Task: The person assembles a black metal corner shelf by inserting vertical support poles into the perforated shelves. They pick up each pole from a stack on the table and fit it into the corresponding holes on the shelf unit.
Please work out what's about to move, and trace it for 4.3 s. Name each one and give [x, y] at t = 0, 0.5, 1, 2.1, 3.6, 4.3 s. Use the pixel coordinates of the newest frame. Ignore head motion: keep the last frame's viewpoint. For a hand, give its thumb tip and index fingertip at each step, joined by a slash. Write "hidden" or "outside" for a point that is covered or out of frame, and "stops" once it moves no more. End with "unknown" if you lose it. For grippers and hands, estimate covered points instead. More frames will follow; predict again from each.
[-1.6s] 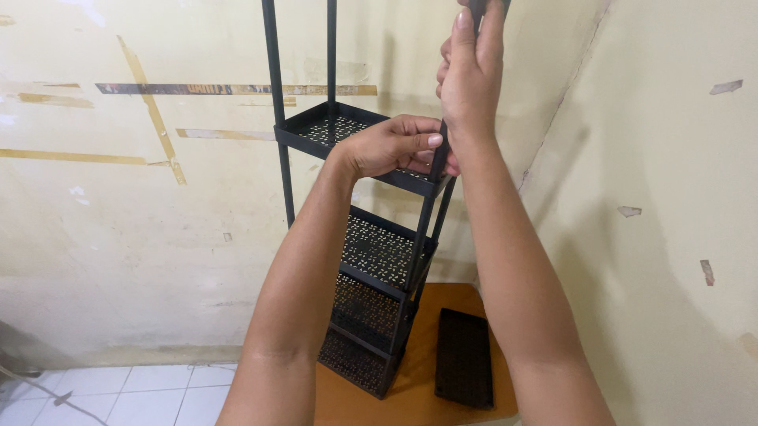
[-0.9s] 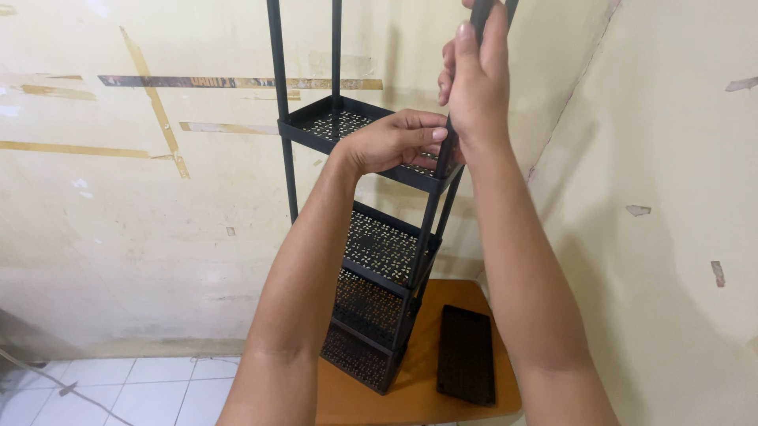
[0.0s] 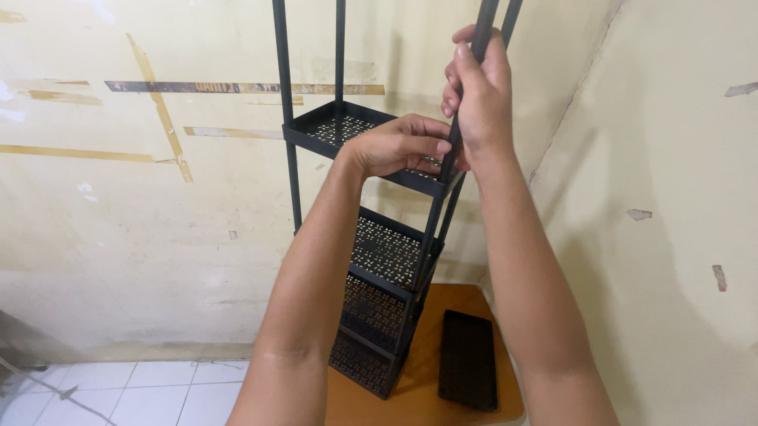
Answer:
right hand: [462, 43]/[457, 41] [485, 27]/[466, 57] [486, 26]/[462, 49] outside/[481, 10] outside outside/[477, 17]

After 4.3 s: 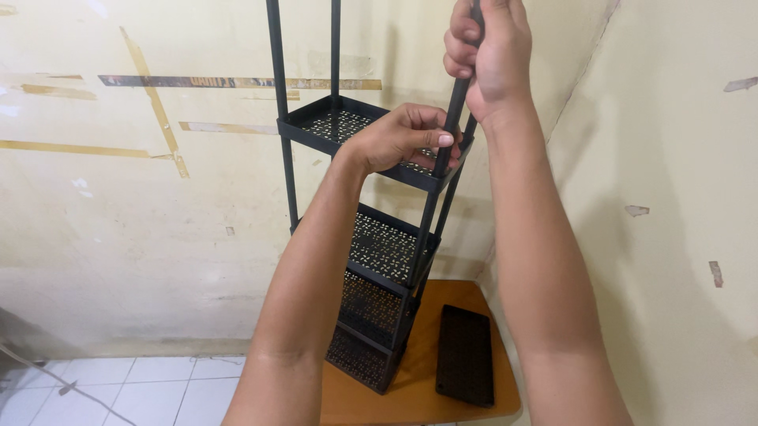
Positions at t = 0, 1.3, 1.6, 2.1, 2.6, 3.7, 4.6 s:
black support pole: [464, 73] [465, 72] [466, 71] [476, 74] [476, 67] [483, 71] [483, 69]
left hand: [452, 135]/[458, 138] [449, 130]/[470, 129] [452, 133]/[464, 136] [455, 138]/[464, 139] [452, 140]/[465, 143] [461, 128]/[483, 127] [460, 137]/[466, 143]
right hand: outside/[479, 11] outside/[469, 8] outside/[474, 11] outside/[483, 4] [480, 19]/[460, 29] outside outside

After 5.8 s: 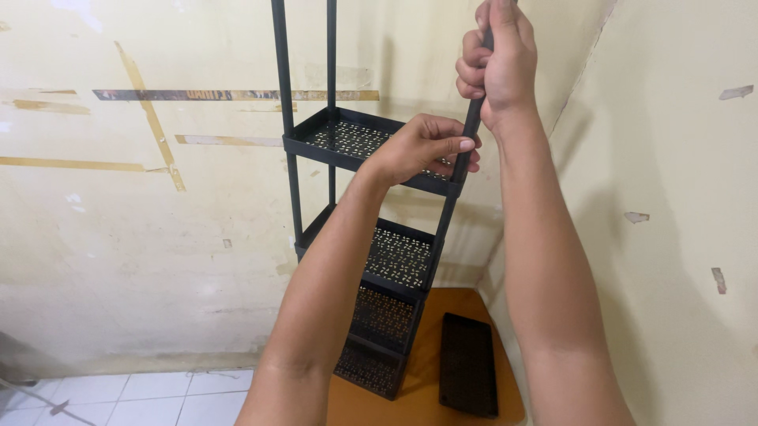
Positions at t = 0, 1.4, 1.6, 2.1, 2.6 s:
black support pole: [482, 80] [430, 248] stops
black tiered shelf unit: [385, 252] [374, 274] stops
left hand: [471, 141]/[476, 146] [527, 316]/[535, 306] [511, 355]/[516, 347] [461, 398]/[460, 392] [439, 409]/[444, 402]
right hand: outside/[487, 26] [545, 263]/[544, 252] [531, 322]/[529, 313] [464, 390]/[469, 378] [449, 402]/[462, 390]

